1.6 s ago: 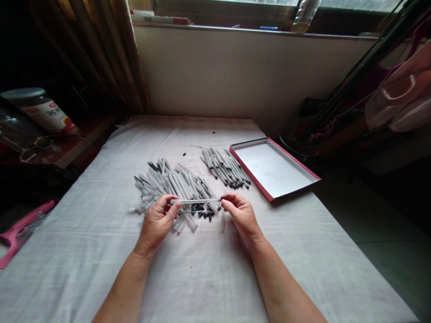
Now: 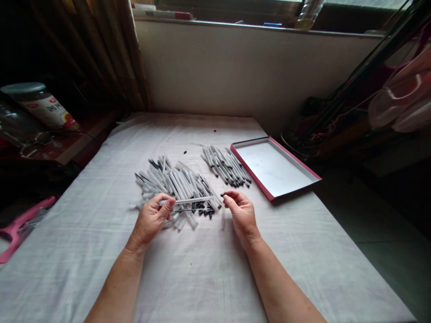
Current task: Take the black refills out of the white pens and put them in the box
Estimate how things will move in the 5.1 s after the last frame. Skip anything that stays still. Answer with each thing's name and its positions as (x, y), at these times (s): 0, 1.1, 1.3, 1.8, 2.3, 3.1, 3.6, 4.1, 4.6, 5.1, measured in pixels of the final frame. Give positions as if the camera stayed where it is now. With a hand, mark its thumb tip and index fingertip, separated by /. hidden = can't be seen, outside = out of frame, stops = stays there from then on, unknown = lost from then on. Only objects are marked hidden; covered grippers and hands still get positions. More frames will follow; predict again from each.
white pen: (187, 201) (169, 190) (171, 191) (195, 205) (220, 186) hidden hidden hidden hidden hidden
white pen: hidden hidden hidden hidden hidden hidden (219, 158) (200, 200) (205, 201) (199, 201)
left hand: (178, 200)/(173, 207) (156, 191)/(153, 196) (161, 193)/(158, 198) (185, 204)/(181, 207) (156, 190)/(152, 213) (169, 196)/(170, 191) (165, 195)/(168, 191) (187, 207)/(185, 192) (188, 207)/(190, 207) (187, 205)/(183, 204)
right hand: (222, 197)/(222, 196) (235, 190)/(234, 192) (223, 198)/(220, 198) (221, 198)/(216, 212) (234, 193)/(228, 193) (217, 174)/(217, 170) (216, 163)/(217, 165) (225, 193)/(220, 198) (224, 194)/(217, 192) (223, 195)/(217, 194)

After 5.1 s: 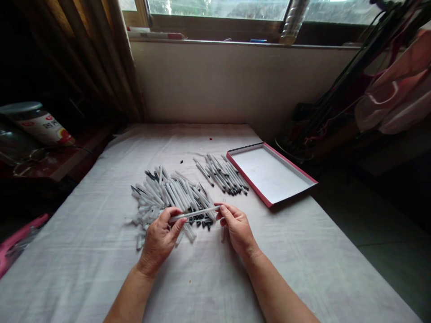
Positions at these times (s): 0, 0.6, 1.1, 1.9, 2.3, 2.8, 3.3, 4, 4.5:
white pen: (197, 213) (197, 211) (196, 212) (197, 214) (188, 209) (194, 216) (167, 199) (195, 219) (207, 199)
left hand: (184, 218)/(181, 216) (182, 217)/(180, 217) (180, 216)/(178, 218) (182, 218)/(181, 223) (173, 214)/(173, 228) (179, 219)/(174, 231) (157, 208)/(154, 208) (189, 222)/(187, 221) (166, 209)/(163, 209)
right hand: (220, 205)/(214, 205) (221, 206)/(215, 205) (220, 206)/(215, 205) (220, 206)/(215, 205) (209, 220)/(204, 211) (218, 208)/(216, 208) (222, 206)/(222, 204) (216, 208)/(214, 224) (221, 206)/(217, 203)

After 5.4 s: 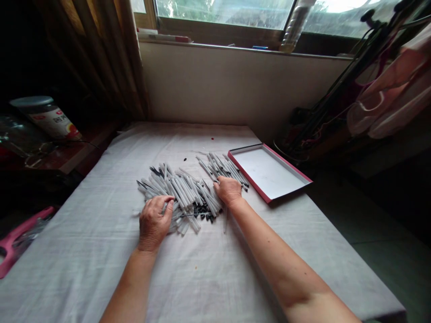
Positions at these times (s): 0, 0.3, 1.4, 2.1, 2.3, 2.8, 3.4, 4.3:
white pen: (214, 178) (214, 173) (204, 205) (205, 207) (202, 205) (202, 204) (200, 202) (197, 206)
left hand: (171, 201)/(173, 199) (173, 202)/(175, 199) (191, 211)/(190, 213) (189, 206)/(187, 228) (192, 209)/(187, 206) (188, 206)/(185, 209) (187, 207)/(183, 202) (179, 202)/(174, 223)
right hand: (215, 183)/(218, 183) (221, 180)/(221, 181) (226, 196)/(225, 198) (225, 200)/(226, 197) (226, 197)/(226, 196) (225, 198)/(225, 196) (224, 198)/(224, 197) (219, 202)/(220, 200)

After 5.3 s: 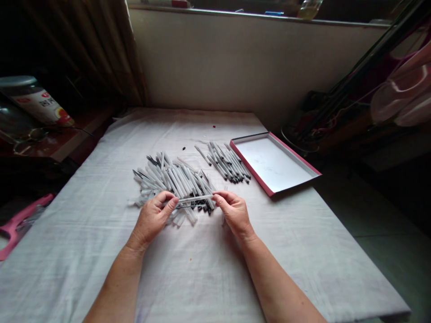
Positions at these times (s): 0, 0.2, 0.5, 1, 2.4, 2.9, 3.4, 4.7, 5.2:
white pen: (189, 199) (180, 193) (170, 183) (192, 191) (204, 191) hidden hidden hidden hidden
white pen: hidden hidden hidden hidden hidden hidden (220, 155) (202, 200) (198, 198)
black refill: hidden (210, 189) (214, 178) hidden hidden hidden hidden hidden hidden
left hand: (178, 199)/(175, 204) (171, 194)/(167, 197) (160, 189)/(158, 189) (180, 200)/(181, 195) (167, 193)/(168, 188) (161, 192)/(165, 187) (163, 192)/(167, 187) (187, 204)/(187, 208) (185, 202)/(181, 198)
right hand: (213, 196)/(211, 195) (231, 185)/(230, 187) (233, 185)/(232, 185) (222, 191)/(219, 193) (204, 196)/(202, 189) (218, 165)/(220, 163) (224, 159)/(224, 160) (225, 191)/(222, 189) (223, 192)/(220, 190)

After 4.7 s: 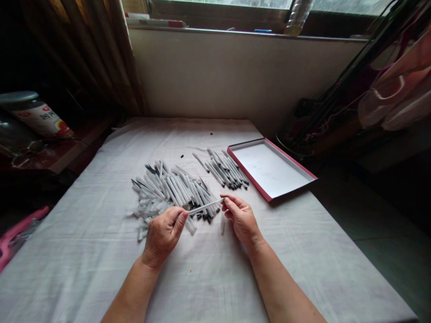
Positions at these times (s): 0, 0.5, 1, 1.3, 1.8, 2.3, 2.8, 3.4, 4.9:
white pen: (201, 208) (197, 206) (197, 205) (198, 207) (172, 200) (172, 194) (196, 209) (210, 193) hidden
left hand: (186, 214)/(186, 217) (184, 211)/(180, 207) (184, 212)/(182, 206) (182, 210)/(181, 212) (152, 201)/(153, 205) (156, 198)/(156, 198) (186, 209)/(185, 209) (161, 199)/(158, 205) (169, 203)/(170, 202)
right hand: (224, 199)/(220, 196) (222, 199)/(219, 198) (221, 200)/(219, 199) (221, 200)/(219, 198) (228, 196)/(227, 196) (214, 205)/(213, 200) (218, 203)/(214, 213) (228, 197)/(224, 197) (221, 186)/(224, 187)

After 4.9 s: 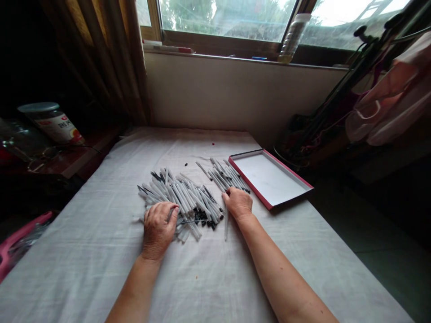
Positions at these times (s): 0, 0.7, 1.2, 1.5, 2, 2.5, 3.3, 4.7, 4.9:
white pen: (220, 182) (205, 208) (207, 211) (205, 210) (203, 210) (204, 212) (199, 211) (194, 205) (206, 212)
left hand: (176, 209)/(177, 208) (189, 214)/(187, 202) (191, 216)/(189, 216) (191, 215)/(188, 209) (188, 214)/(186, 211) (190, 216)/(188, 216) (185, 213)/(184, 226) (184, 211)/(181, 212) (197, 218)/(194, 219)
right hand: (224, 193)/(227, 194) (226, 205)/(224, 212) (228, 206)/(226, 204) (229, 205)/(225, 206) (226, 207)/(223, 206) (226, 207)/(223, 206) (234, 211)/(231, 210) (224, 209)/(221, 209) (226, 208)/(222, 214)

